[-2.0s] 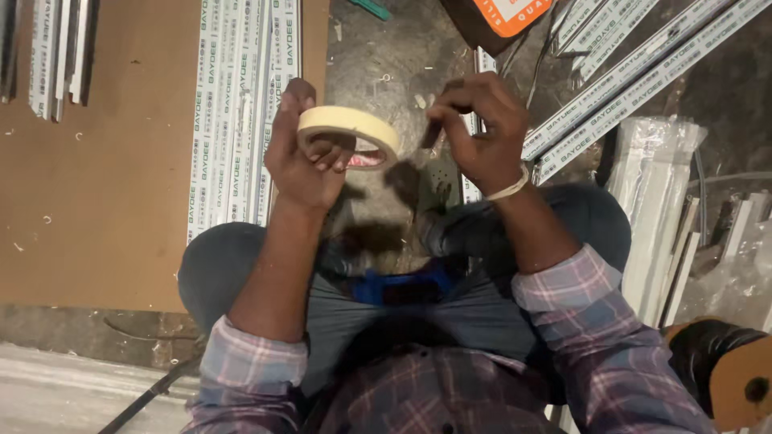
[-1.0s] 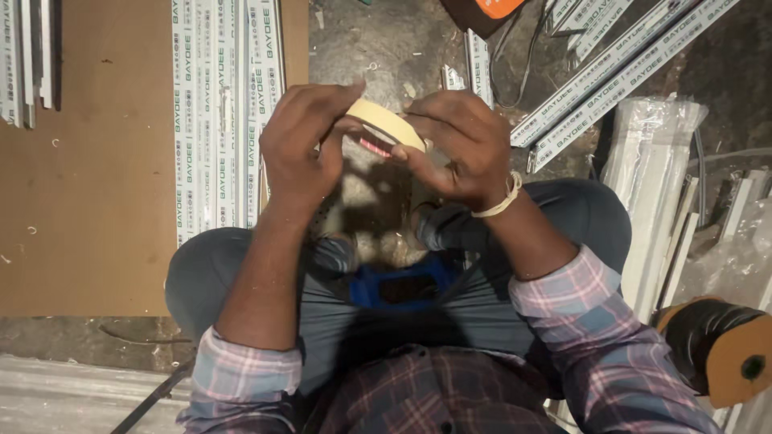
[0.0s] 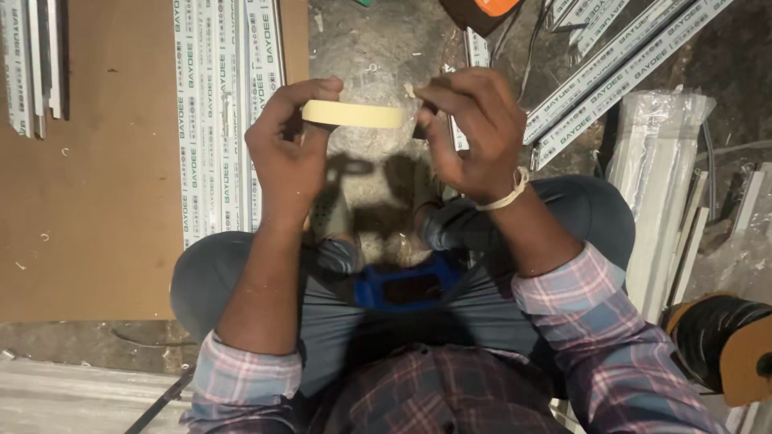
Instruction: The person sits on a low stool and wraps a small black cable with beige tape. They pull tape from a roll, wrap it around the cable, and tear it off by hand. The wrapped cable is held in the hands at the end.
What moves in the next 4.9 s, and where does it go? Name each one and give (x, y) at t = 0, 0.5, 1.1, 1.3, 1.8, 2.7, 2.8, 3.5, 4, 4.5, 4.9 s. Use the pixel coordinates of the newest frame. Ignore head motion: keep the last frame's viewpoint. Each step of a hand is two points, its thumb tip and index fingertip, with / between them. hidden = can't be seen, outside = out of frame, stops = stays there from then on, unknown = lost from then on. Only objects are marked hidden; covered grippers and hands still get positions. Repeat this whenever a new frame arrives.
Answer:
beige masking tape roll: (352, 116) (372, 128) (352, 119) (355, 124) (340, 120) (338, 116) (341, 120) (341, 134) (381, 170) (372, 172) (352, 175)
small flat black strip: (422, 123) hidden hidden hidden (423, 139) (416, 139) (418, 139) (432, 119) (423, 117) (412, 115) (403, 113)
left hand: (331, 108)/(329, 93) (351, 132)/(357, 96) (303, 125)/(316, 96) (317, 127)/(321, 91) (344, 145)/(349, 115) (369, 154)/(379, 127) (371, 158)/(380, 130) (350, 157)/(355, 130) (382, 156)/(380, 129) (368, 148)/(364, 137) (358, 141)/(354, 135)
right hand: (418, 109)/(424, 86) (395, 145)/(403, 119) (394, 141)/(407, 108) (397, 146)/(402, 115) (397, 129)/(403, 110) (396, 131)/(399, 125) (398, 133)/(404, 126) (410, 121)/(421, 110) (393, 148)/(399, 133) (404, 133)/(393, 114) (405, 129)/(428, 52)

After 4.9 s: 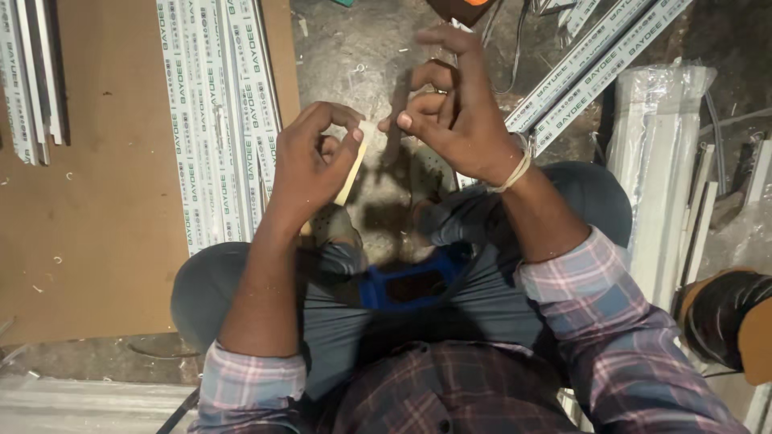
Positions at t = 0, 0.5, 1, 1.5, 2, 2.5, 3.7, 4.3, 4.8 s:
beige masking tape roll: (351, 169) (360, 163) (361, 157) (364, 162) (363, 163) (337, 138) (356, 158) (367, 160) (367, 156)
small flat black strip: (399, 102) (391, 104) (376, 111) (380, 118) (377, 121) (333, 92) hidden (361, 130) (366, 121)
left hand: (356, 133)/(351, 127) (356, 125)/(354, 116) (351, 121)/(349, 110) (357, 131)/(362, 120) (353, 128)/(351, 120) (309, 104)/(305, 98) (344, 128)/(341, 118) (356, 138)/(351, 120) (364, 141)/(359, 121)
right hand: (401, 118)/(421, 38) (410, 103)/(408, 79) (388, 116)/(399, 75) (382, 123)/(399, 71) (374, 125)/(399, 74) (349, 161)/(372, 95) (422, 110)/(416, 114) (389, 119)/(382, 116) (396, 109)/(390, 104)

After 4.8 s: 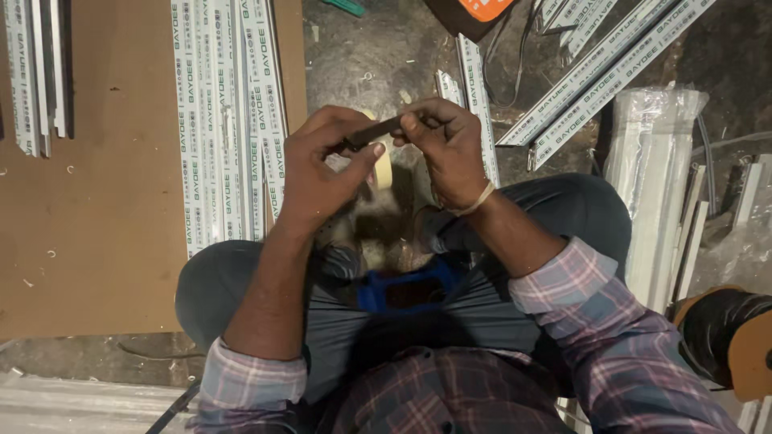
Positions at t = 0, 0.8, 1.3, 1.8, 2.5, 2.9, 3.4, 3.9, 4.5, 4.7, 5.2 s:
beige masking tape roll: (380, 163) (380, 160) (373, 163) (361, 137) (387, 127) (386, 118) (391, 107) (374, 126) (371, 138) (373, 145) (395, 138)
small flat black strip: (380, 129) (389, 140) (377, 124) (353, 91) (345, 122) (341, 137) (355, 113) (358, 101) (359, 111) (370, 127) (387, 202)
left hand: (378, 148)/(375, 129) (375, 146)/(375, 136) (360, 134)/(357, 122) (333, 112)/(328, 99) (353, 136)/(336, 134) (337, 133)/(327, 125) (347, 121)/(336, 122) (337, 118)/(331, 113) (342, 128)/(335, 131) (350, 138)/(344, 132) (377, 189)/(376, 186)
right hand: (409, 118)/(403, 113) (383, 149)/(386, 126) (379, 155)/(371, 130) (365, 167)/(369, 145) (378, 180)/(381, 161) (371, 162)/(370, 147) (404, 131)/(445, 88) (385, 126)/(382, 126) (368, 145)/(372, 149) (391, 113)/(359, 135) (443, 73)/(371, 116)

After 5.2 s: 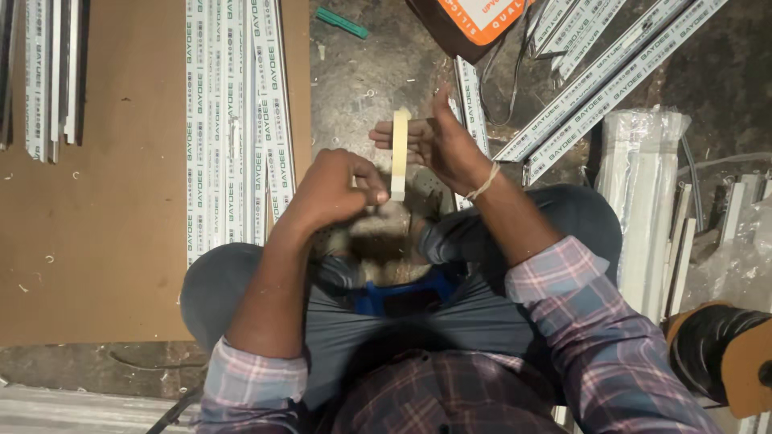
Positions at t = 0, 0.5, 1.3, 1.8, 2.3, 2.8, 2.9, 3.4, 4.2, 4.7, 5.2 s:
beige masking tape roll: (399, 147) (398, 123) (401, 117) (379, 170) (403, 117) (382, 155) (386, 170) (409, 123) (377, 163) (419, 109) (410, 114)
small flat black strip: (391, 207) (374, 163) (383, 175) (370, 145) (380, 169) (342, 125) (357, 134) (386, 172) (351, 126) (385, 173) (342, 106)
left hand: (381, 195)/(380, 192) (359, 159)/(356, 155) (363, 178)/(361, 172) (348, 156)/(345, 147) (361, 175)/(360, 167) (329, 138)/(327, 128) (337, 148)/(334, 137) (365, 180)/(368, 167) (334, 144)/(335, 131) (361, 180)/(365, 167) (331, 131)/(329, 121)
right hand: (447, 87)/(377, 127) (490, 81)/(394, 143) (514, 78)/(393, 101) (418, 129)/(376, 157) (524, 86)/(395, 114) (504, 130)/(388, 185) (454, 125)/(377, 187) (507, 81)/(391, 95) (436, 140)/(366, 180) (546, 81)/(413, 85) (530, 103)/(417, 127)

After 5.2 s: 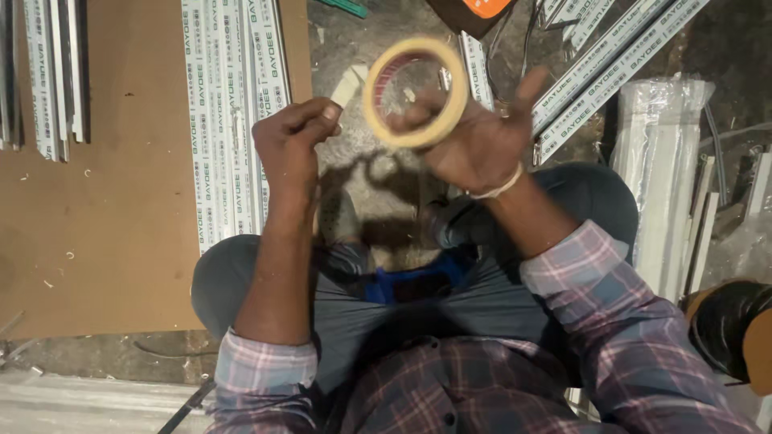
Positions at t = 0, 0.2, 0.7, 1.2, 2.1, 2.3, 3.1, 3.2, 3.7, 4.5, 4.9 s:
beige masking tape roll: (416, 93) (378, 154) (405, 131) (384, 140) (388, 101) (363, 155) (394, 151) (392, 152) (364, 154) (394, 110) (385, 109)
small flat black strip: (346, 88) (353, 100) (407, 174) (356, 111) hidden hidden (416, 174) (413, 184) (364, 108) (395, 111) (383, 120)
left hand: (336, 115)/(334, 104) (334, 120)/(331, 104) (385, 175)/(392, 166) (345, 122)/(342, 111) (362, 131)/(368, 110) (348, 115)/(342, 110) (396, 170)/(394, 161) (402, 180)/(394, 176) (340, 113)/(349, 109) (384, 118)/(381, 117) (377, 122)/(369, 117)
right hand: (542, 77)/(424, 106) (460, 97)/(353, 153) (457, 86)/(386, 121) (460, 102)/(378, 171) (466, 140)/(372, 134) (430, 169)/(356, 181) (448, 69)/(351, 138) (430, 67)/(349, 142) (419, 131)/(343, 179) (377, 112)/(377, 116) (372, 129)/(378, 129)

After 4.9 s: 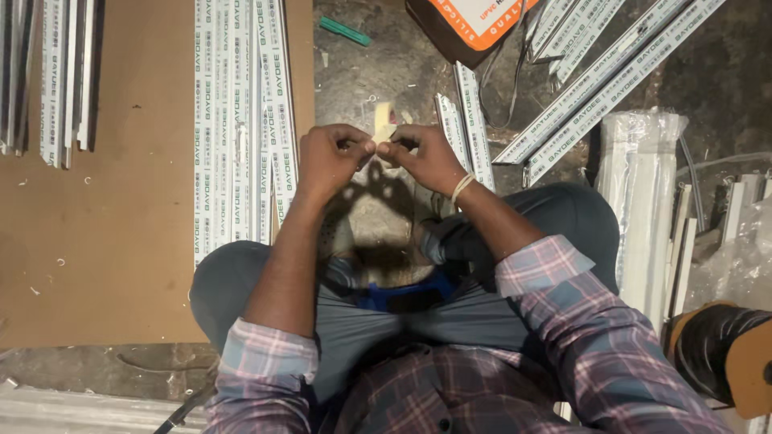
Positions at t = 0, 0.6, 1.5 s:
beige masking tape roll: (385, 127) (396, 145) (396, 173)
small flat black strip: (382, 136) (378, 132) (380, 158)
left hand: (377, 138)/(370, 134) (374, 135)/(371, 132) (401, 161)/(400, 143)
right hand: (372, 144)/(378, 145) (372, 143)/(377, 130) (364, 172)/(357, 162)

